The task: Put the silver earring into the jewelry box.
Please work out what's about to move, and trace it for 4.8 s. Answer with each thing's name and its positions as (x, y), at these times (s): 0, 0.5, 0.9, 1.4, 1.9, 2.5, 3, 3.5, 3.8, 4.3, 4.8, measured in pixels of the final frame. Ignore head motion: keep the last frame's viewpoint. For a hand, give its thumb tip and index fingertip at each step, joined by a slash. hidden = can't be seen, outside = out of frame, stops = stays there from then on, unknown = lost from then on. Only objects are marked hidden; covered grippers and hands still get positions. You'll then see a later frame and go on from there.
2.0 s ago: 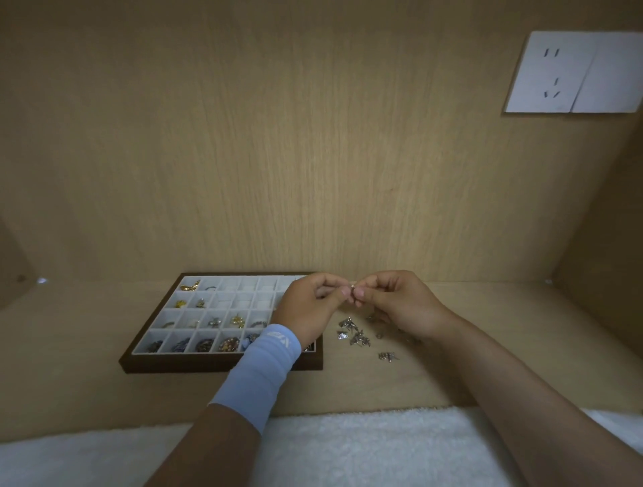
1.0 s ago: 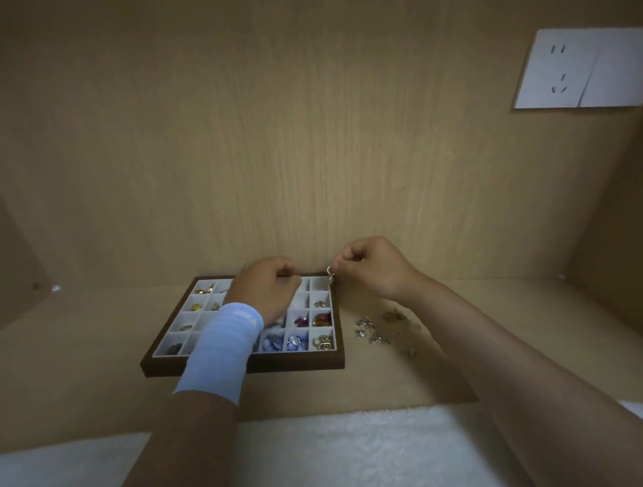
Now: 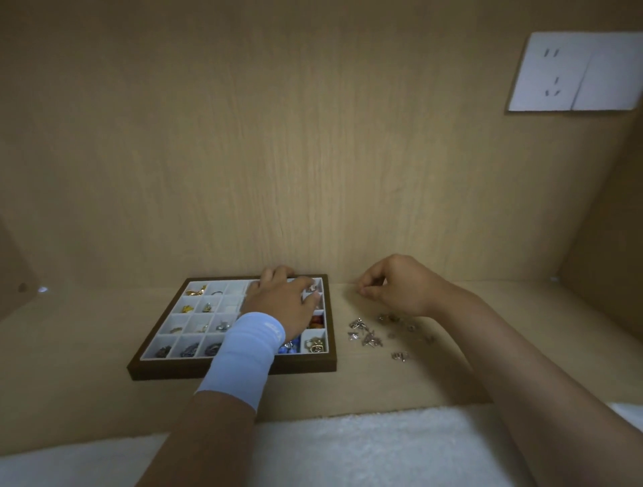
small silver earring: (355, 324) (356, 316) (347, 318) (343, 290) (329, 274) (306, 283) (289, 289) hidden hidden hidden hidden
small silver earring: (363, 326) (363, 326) (363, 326) (363, 326) (363, 326) (363, 326) (363, 326) (363, 326) (359, 320) (338, 285) (308, 270)
left hand: (315, 291)/(313, 276) (330, 286)/(341, 277) (344, 304)/(352, 308) (342, 292)/(347, 282) (326, 276)/(328, 266) (275, 286)/(279, 270) (270, 285)/(277, 267) (330, 291)/(340, 290) (337, 297)/(346, 295) (340, 291)/(343, 284) (310, 273)/(314, 267)
right hand: (360, 290)/(359, 295) (354, 311)/(349, 312) (347, 316)/(348, 317) (346, 289)/(351, 301) (330, 274)/(335, 270) (297, 274)/(297, 278) (298, 272)/(292, 273) (367, 314)/(355, 311) (356, 322)/(349, 317) (348, 286)/(343, 280) (312, 269)/(310, 268)

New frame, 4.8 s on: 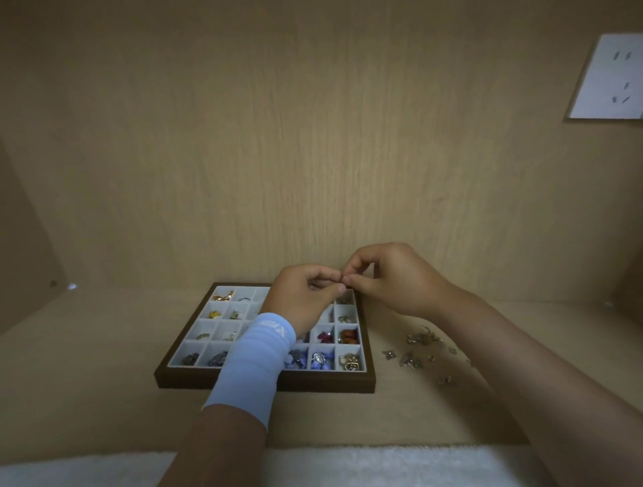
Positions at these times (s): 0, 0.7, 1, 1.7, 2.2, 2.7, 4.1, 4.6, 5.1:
silver star earring: (389, 354) (389, 354) (389, 354) (372, 337) (339, 303) (322, 310) hidden hidden hidden
small silver earring: (409, 356) (409, 356) (409, 356) (409, 356) (409, 356) hidden (408, 361) (418, 354) (408, 332)
left hand: (344, 284)/(348, 277) (308, 300)/(315, 280) (315, 296)/(322, 273) (363, 328)/(364, 315) (346, 313)/(341, 303) (306, 314)/(296, 291) (421, 358)/(402, 347) (410, 354)/(403, 354) (412, 337)/(403, 320)
right hand: (346, 279)/(344, 279) (320, 294)/(321, 299) (341, 286)/(337, 290) (377, 334)/(371, 332) (344, 303)/(342, 292) (318, 301)/(323, 306) (412, 363)/(401, 355) (420, 349)/(408, 348) (406, 328)/(399, 315)

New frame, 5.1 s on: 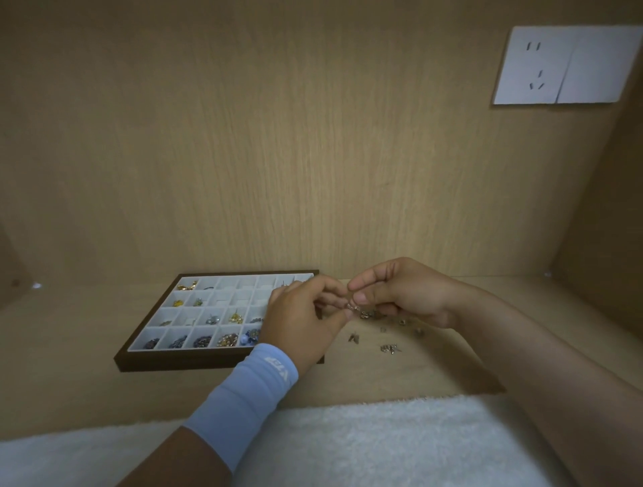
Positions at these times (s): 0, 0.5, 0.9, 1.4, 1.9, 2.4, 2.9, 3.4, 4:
small silver earring: (353, 305) (360, 303) (347, 287) (276, 247) (270, 267) (264, 285) (259, 301) stops
small silver earring: (394, 348) (394, 348) (394, 348) (394, 348) (394, 348) (394, 348) (390, 349) (364, 310) (324, 272)
left hand: (356, 309)/(349, 295) (358, 319)/(349, 318) (344, 292)/(342, 289) (269, 247)/(279, 247) (243, 291)/(253, 281) (290, 279)/(304, 270) (367, 340)/(373, 334) (358, 321)/(360, 305) (317, 276)/(321, 267)
right hand: (354, 303)/(348, 292) (359, 301)/(358, 292) (344, 288)/(346, 278) (280, 240)/(281, 248) (256, 294)/(258, 298) (329, 303)/(324, 306) (394, 358)/(383, 348) (366, 313)/(357, 311) (324, 269)/(322, 275)

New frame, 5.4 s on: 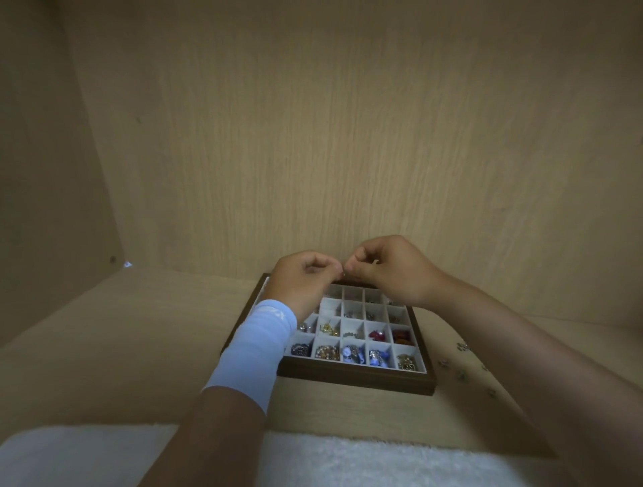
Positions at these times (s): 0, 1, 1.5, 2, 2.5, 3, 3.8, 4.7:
small silver earring: (443, 362) (443, 362) (442, 352) (438, 302) (398, 276) hidden hidden hidden
silver V-shaped earring: (461, 377) (461, 377) (461, 377) (461, 377) (461, 377) (461, 377) (461, 377) (434, 303)
left hand: (336, 264)/(343, 267) (418, 314)/(426, 311) (446, 348)/(451, 346) (441, 305)/(441, 298) (347, 272)/(365, 274) (310, 296)/(322, 286) (388, 297)/(403, 291) (438, 307)/(435, 294)
right hand: (346, 266)/(347, 272) (447, 336)/(436, 338) (443, 354)/(443, 355) (443, 302)/(441, 302) (404, 274)/(400, 281) (327, 304)/(336, 309) (444, 330)/(437, 336) (434, 298)/(429, 309)

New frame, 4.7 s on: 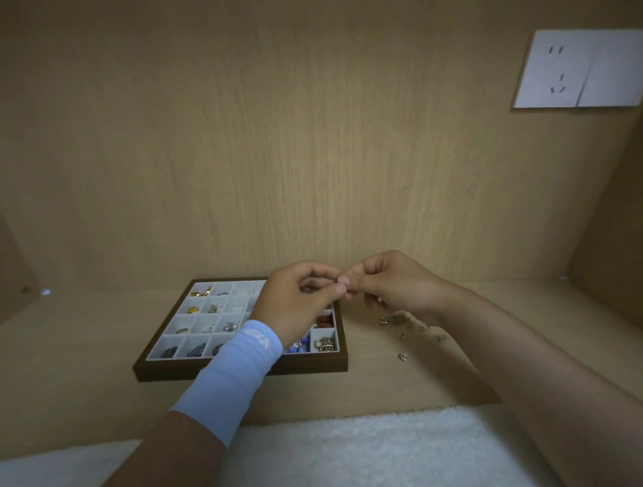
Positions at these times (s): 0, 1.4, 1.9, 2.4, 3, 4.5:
small silver earring: (384, 321) (384, 321) (384, 321) (378, 318) (338, 280) hidden
left hand: (344, 288)/(342, 277) (269, 295)/(266, 278) (331, 302)/(336, 288) (345, 311)/(350, 295) (334, 284)/(335, 278) (267, 285)/(276, 270)
right hand: (340, 280)/(339, 291) (281, 274)/(278, 272) (374, 294)/(366, 296) (374, 317)/(371, 315) (339, 279)/(338, 291) (301, 282)/(300, 285)

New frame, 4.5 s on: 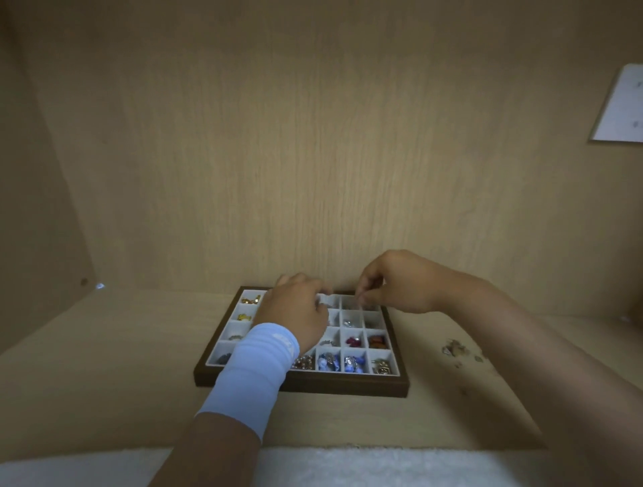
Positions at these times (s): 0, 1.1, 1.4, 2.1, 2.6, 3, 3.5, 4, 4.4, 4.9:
silver hoop earring: (448, 350) (428, 338) (419, 328) (398, 299) (369, 300) (369, 305) (371, 303) (373, 304) (374, 304) hidden
left hand: (323, 299)/(332, 284) (422, 344)/(434, 333) (418, 335)/(430, 321) (390, 300)/(397, 296) (346, 308)/(348, 292) (350, 303)/(354, 289) (363, 301)/(372, 290) (370, 305)/(376, 297) (366, 299)/(370, 293) (447, 331)/(453, 324)
right hand: (359, 299)/(357, 302) (430, 340)/(426, 341) (421, 326)/(418, 331) (400, 299)/(392, 304) (373, 291)/(367, 299) (371, 286)/(366, 290) (386, 297)/(370, 305) (387, 296)/(367, 299) (389, 290)/(370, 295) (468, 342)/(457, 340)

